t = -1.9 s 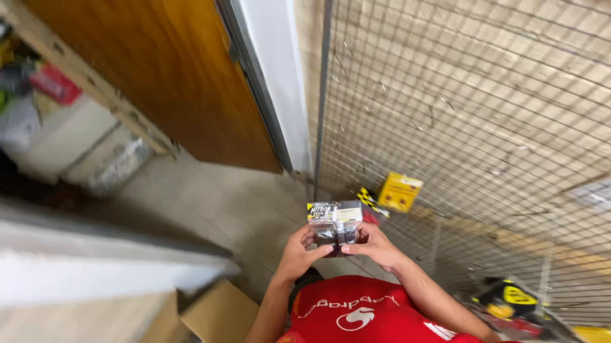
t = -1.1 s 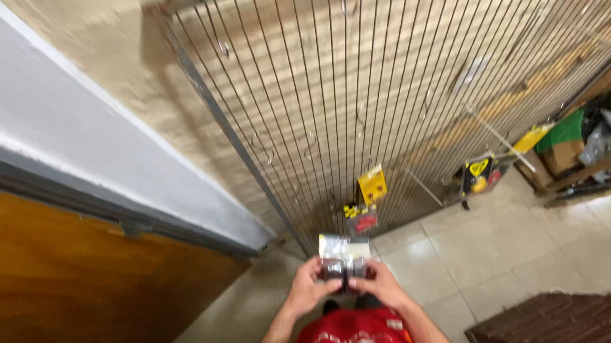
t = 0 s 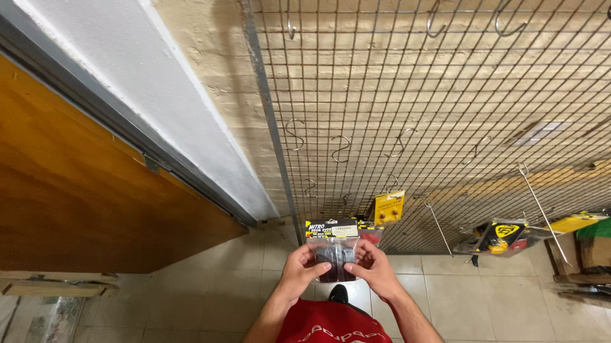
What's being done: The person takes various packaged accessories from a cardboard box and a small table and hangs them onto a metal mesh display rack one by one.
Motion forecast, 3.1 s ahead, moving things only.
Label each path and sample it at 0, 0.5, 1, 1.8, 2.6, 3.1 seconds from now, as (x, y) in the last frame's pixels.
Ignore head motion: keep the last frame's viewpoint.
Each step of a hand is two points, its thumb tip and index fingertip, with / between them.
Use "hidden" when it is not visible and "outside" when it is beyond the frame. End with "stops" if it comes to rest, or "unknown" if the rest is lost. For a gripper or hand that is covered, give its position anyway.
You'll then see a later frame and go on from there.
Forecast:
Nitro drum rubber packet with cream label: (332, 250) (289, 232) (262, 223) (281, 149) (290, 93) (288, 91)
left hand: (330, 266)/(327, 246) (277, 246)/(282, 228) (234, 234)/(256, 219) (238, 119)/(248, 140) (246, 41)/(250, 67) (253, 39)/(272, 50)
right hand: (344, 264)/(346, 250) (308, 221)/(308, 228) (279, 205)/(279, 211) (291, 121)/(293, 124) (310, 50)/(305, 52) (308, 49)/(304, 51)

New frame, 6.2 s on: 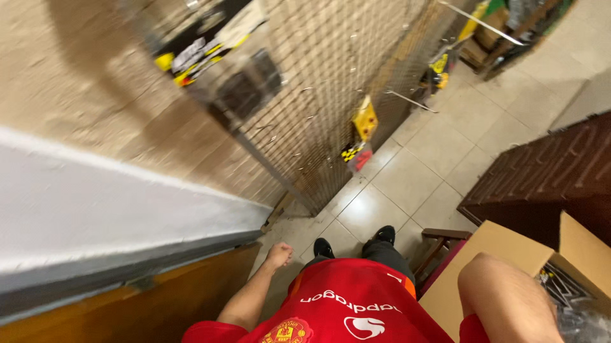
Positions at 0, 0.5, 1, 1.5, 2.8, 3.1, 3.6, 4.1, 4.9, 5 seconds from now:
left hand: (292, 250)/(294, 250) (333, 224)/(332, 227) (412, 211)/(411, 214) (455, 206)/(449, 206) (491, 195)/(485, 197) (522, 198)/(513, 198) (559, 163)/(552, 165) outside outside outside

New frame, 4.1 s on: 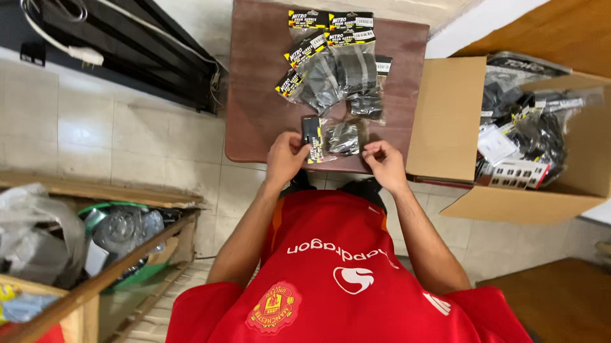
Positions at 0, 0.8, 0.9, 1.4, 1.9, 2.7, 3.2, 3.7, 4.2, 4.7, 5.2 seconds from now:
Nitro drum rubber packet without barcode label: (333, 139) (349, 140) (348, 136) (340, 131) (344, 119) (336, 126) (330, 129) (301, 160) (333, 169) (463, 222) (576, 333)
left hand: (311, 151)/(302, 145) (339, 140)/(334, 135) (340, 143)/(335, 138) (244, 155)/(273, 131) (339, 148)/(326, 131) (337, 151)/(326, 137) (326, 157)/(319, 140) (294, 184)/(292, 165) (323, 191)/(322, 170) (426, 225)/(430, 203) (516, 306)/(526, 292)
right hand: (363, 155)/(364, 149) (366, 154)/(357, 118) (366, 157)/(357, 128) (346, 156)/(343, 139) (348, 149)/(346, 135) (343, 152)/(342, 139) (334, 159)/(343, 152) (303, 187)/(307, 176) (325, 196)/(335, 188) (437, 238)/(452, 235) (547, 330)/(556, 337)

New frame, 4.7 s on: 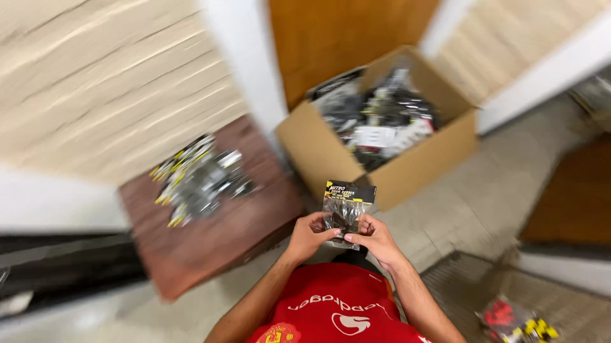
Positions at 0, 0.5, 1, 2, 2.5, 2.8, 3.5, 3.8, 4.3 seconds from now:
Nitro drum rubber packet without barcode label: (347, 212) (520, 226) outside outside outside outside hidden hidden outside
left hand: (339, 234)/(332, 215) (468, 240)/(470, 222) (575, 260)/(581, 251) outside outside outside outside outside outside
right hand: (340, 239)/(349, 228) (486, 242)/(501, 242) (593, 264)/(609, 273) outside outside outside outside outside outside

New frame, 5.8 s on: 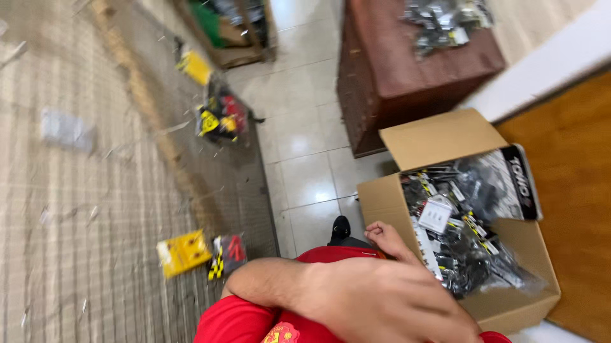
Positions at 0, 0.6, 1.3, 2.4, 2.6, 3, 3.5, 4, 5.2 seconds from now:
Nitro drum rubber packet with white barcode label: hidden (453, 4) (453, 4) outside outside outside outside (420, 105) (234, 234)
left hand: (429, 278)/(441, 275) (362, 217)/(355, 214) (323, 112)/(321, 107) outside outside outside outside (408, 61)/(455, 64) (235, 221)/(226, 241)
right hand: (365, 233)/(366, 231) (377, 193)/(369, 193) (353, 118)/(357, 127) (459, 1)/(469, 17) (460, 11)/(468, 21) outside outside (401, 90)/(391, 106) (226, 213)/(209, 221)

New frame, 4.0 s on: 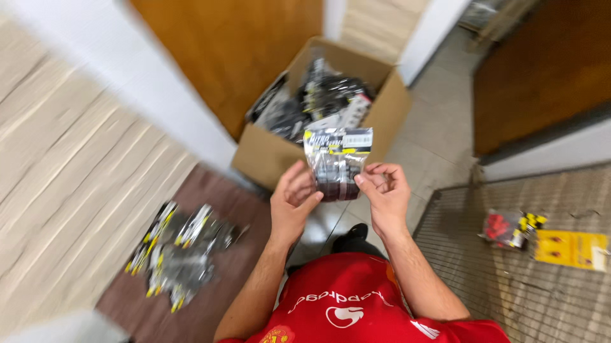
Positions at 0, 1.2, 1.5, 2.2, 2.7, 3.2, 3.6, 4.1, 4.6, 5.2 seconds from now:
Nitro drum rubber packet with white barcode label: (337, 164) (527, 218) (543, 186) (539, 139) outside outside outside outside outside outside
left hand: (324, 197)/(296, 162) (548, 210)/(560, 204) (561, 169)/(576, 164) (580, 93)/(590, 102) outside outside outside outside (546, 135)/(546, 123) (517, 117)/(528, 117)
right hand: (360, 176)/(378, 172) (555, 221)/(575, 228) (567, 179)/(590, 190) (575, 105)/(600, 123) outside outside outside outside (568, 143)/(555, 147) (453, 150)/(447, 155)

